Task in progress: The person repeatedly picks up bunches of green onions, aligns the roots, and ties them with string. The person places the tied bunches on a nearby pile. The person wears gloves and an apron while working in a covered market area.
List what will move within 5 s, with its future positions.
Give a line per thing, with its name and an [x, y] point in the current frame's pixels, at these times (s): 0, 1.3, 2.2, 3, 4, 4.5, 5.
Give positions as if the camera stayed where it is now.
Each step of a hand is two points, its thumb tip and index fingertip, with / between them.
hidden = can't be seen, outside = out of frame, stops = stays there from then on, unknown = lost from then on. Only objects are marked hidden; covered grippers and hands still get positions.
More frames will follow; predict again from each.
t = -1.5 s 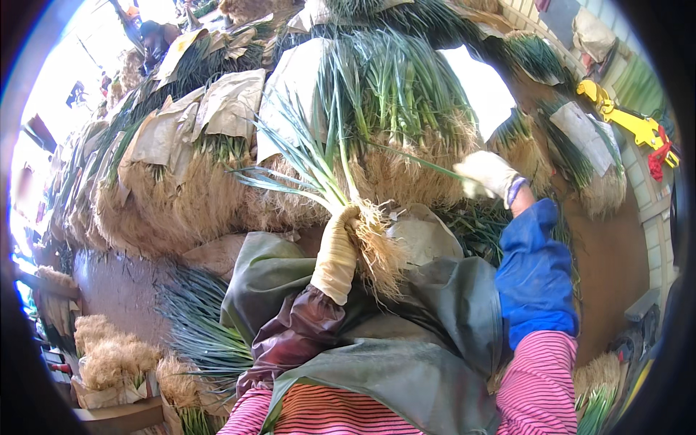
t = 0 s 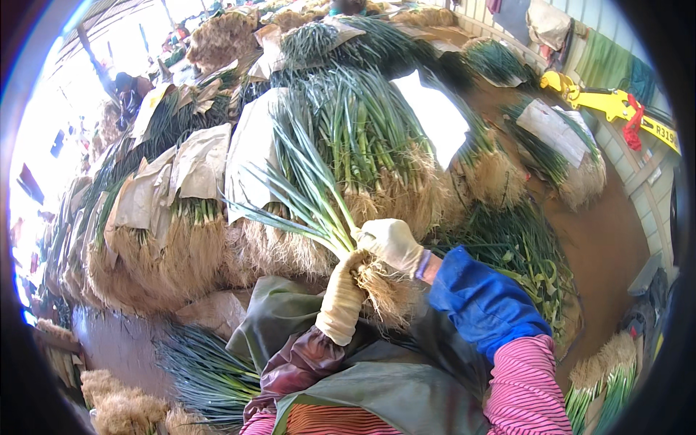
bunch of green onions: [335, 231] [334, 212] [346, 222] [352, 232] [339, 218] [325, 233] [343, 239]
left hand: [360, 255]/[366, 249] [362, 228]/[371, 220] [365, 240]/[374, 236] [374, 248]/[383, 247] [376, 241]/[367, 218] [357, 254]/[360, 248] [359, 260]/[368, 260]
right hand: [355, 235]/[364, 238] [396, 196]/[403, 201] [363, 225]/[370, 223] [359, 201]/[371, 205] [374, 187]/[368, 203] [378, 223]/[368, 224] [534, 239]/[539, 231]

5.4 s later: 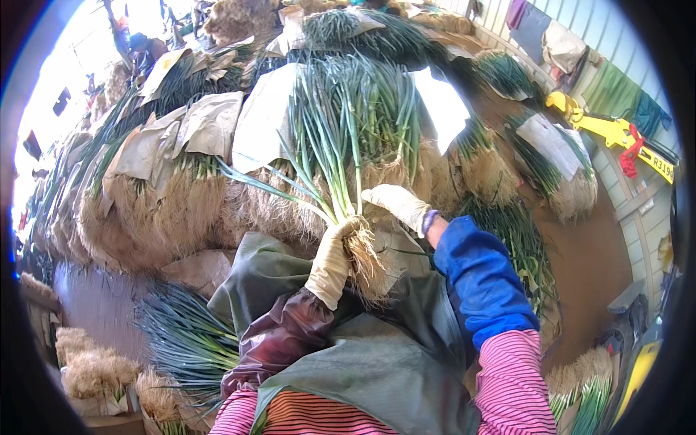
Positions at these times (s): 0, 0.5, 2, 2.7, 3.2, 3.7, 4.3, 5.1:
bunch of green onions: [337, 201] [333, 210] [339, 202] [317, 190] [325, 191] [340, 200] stops
left hand: [353, 220]/[360, 219] [354, 229]/[360, 224] [351, 226]/[367, 218] [323, 217]/[337, 205] [341, 221]/[351, 214] [357, 219]/[367, 212] [360, 222]/[367, 213] [362, 223]/[368, 215]
right hand: [370, 192]/[369, 198] [353, 202]/[365, 207] [386, 165]/[388, 168] [439, 146]/[433, 156] [416, 146]/[414, 144] [384, 220]/[375, 215] [366, 203]/[366, 207] [365, 172]/[366, 182]

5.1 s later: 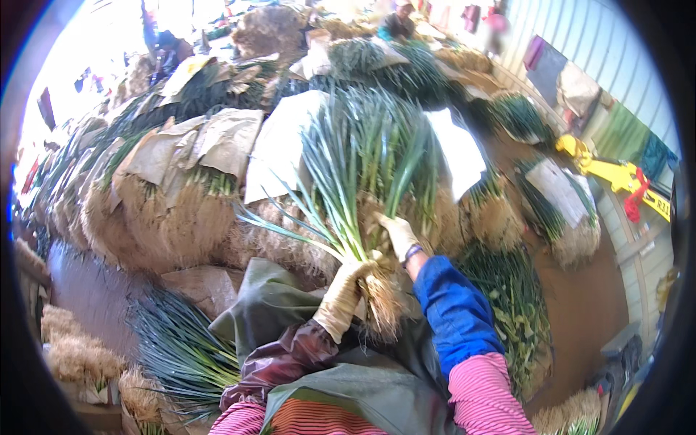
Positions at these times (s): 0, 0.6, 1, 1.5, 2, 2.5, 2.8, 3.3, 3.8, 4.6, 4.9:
bunch of green onions: [350, 237] [327, 230] [325, 229] [333, 234] [339, 235] [340, 233] [334, 232] [334, 235] [336, 237] stops
left hand: [372, 264]/[379, 256] [351, 254]/[365, 248] [349, 249]/[361, 246] [352, 252]/[364, 246] [355, 257]/[367, 245] [355, 258]/[372, 250] [344, 255]/[361, 245] [343, 254]/[358, 243] [353, 258]/[371, 252] [360, 261]/[371, 259] [363, 258]/[371, 255]
right hand: [379, 212]/[379, 222] [381, 212]/[378, 220] [459, 239]/[455, 249] [502, 279]/[503, 282] [368, 222]/[356, 231] [371, 224]/[360, 241] [377, 225]/[369, 245] [392, 219]/[389, 235] [378, 222]/[371, 234] [364, 249]/[370, 251] [360, 271]/[364, 267]

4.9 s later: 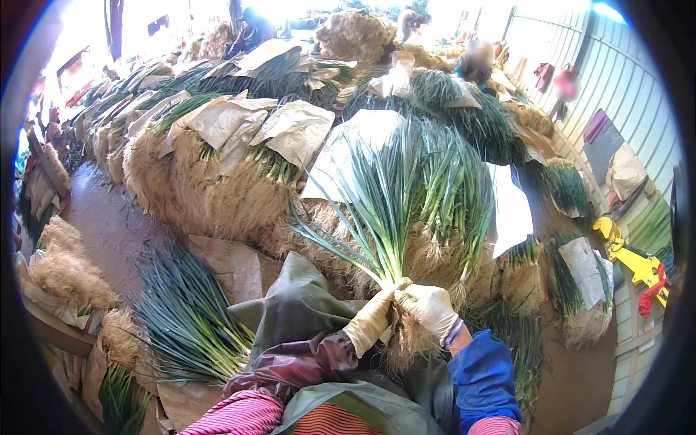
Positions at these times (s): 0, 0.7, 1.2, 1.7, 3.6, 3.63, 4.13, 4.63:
small bunch of green onions: hidden hidden hidden hidden [470, 226] [460, 227] [446, 227] [395, 215]
left hand: [404, 284]/[411, 284] [404, 277]/[413, 276] [411, 305]/[414, 307] [345, 282]/[344, 269] [413, 243]/[422, 238] [414, 247]/[424, 244] [424, 250]/[423, 250] [402, 242]/[413, 250]
right hand: [399, 296]/[403, 293] [490, 323]/[499, 321] [416, 269]/[392, 272] [524, 222]/[502, 210] [462, 237]/[453, 236] [447, 242]/[439, 240] [455, 233]/[450, 232] [436, 237]/[437, 242]

